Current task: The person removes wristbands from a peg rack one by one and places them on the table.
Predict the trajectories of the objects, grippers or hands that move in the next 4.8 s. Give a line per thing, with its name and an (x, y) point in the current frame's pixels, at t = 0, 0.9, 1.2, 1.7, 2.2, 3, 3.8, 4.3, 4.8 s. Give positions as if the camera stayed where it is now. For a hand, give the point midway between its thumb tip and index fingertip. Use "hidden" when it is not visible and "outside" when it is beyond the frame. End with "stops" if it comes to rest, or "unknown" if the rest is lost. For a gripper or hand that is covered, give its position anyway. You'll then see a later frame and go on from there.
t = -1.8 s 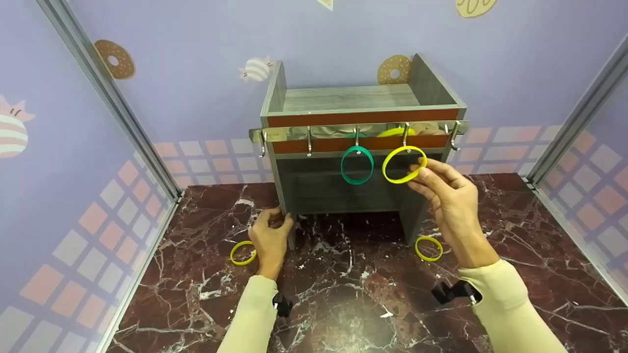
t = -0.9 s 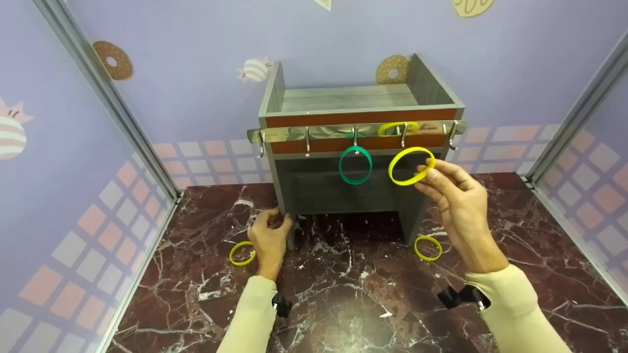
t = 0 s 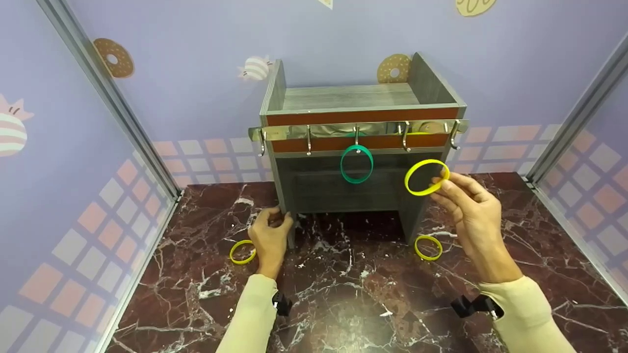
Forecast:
yellow wristband: (427, 177) (439, 196) (442, 201) (448, 208) (452, 216) (455, 225) (457, 235) (455, 240) (454, 243)
right hand: (439, 175) (451, 195) (455, 201) (461, 208) (465, 216) (466, 226) (468, 235) (465, 239) (461, 243)

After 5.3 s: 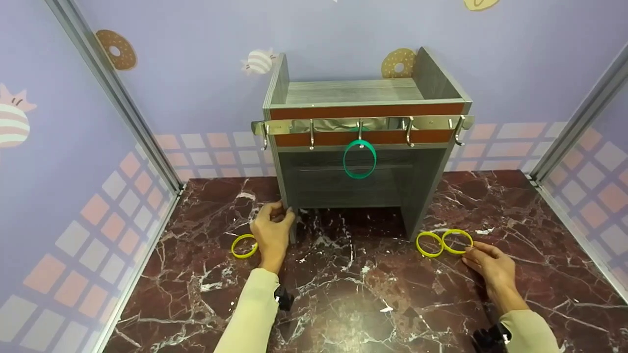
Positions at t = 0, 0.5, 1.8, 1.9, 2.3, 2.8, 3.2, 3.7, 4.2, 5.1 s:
right hand: (465, 241) (462, 245) (440, 218) (435, 216) (422, 207) (402, 196) (389, 187) (374, 175) (367, 167) (372, 158)

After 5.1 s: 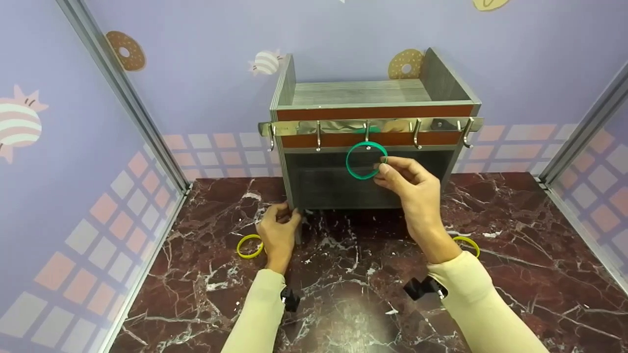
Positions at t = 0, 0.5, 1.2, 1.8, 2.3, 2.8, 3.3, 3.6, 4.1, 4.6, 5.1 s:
green wristband: (367, 161) (371, 159) (386, 172) (409, 191) (426, 205) (445, 212) (462, 213) (471, 215) (483, 222) (491, 228) (494, 236)
right hand: (378, 160) (383, 158) (398, 172) (420, 190) (438, 204) (455, 211) (474, 213) (482, 215) (493, 221) (498, 227) (501, 235)

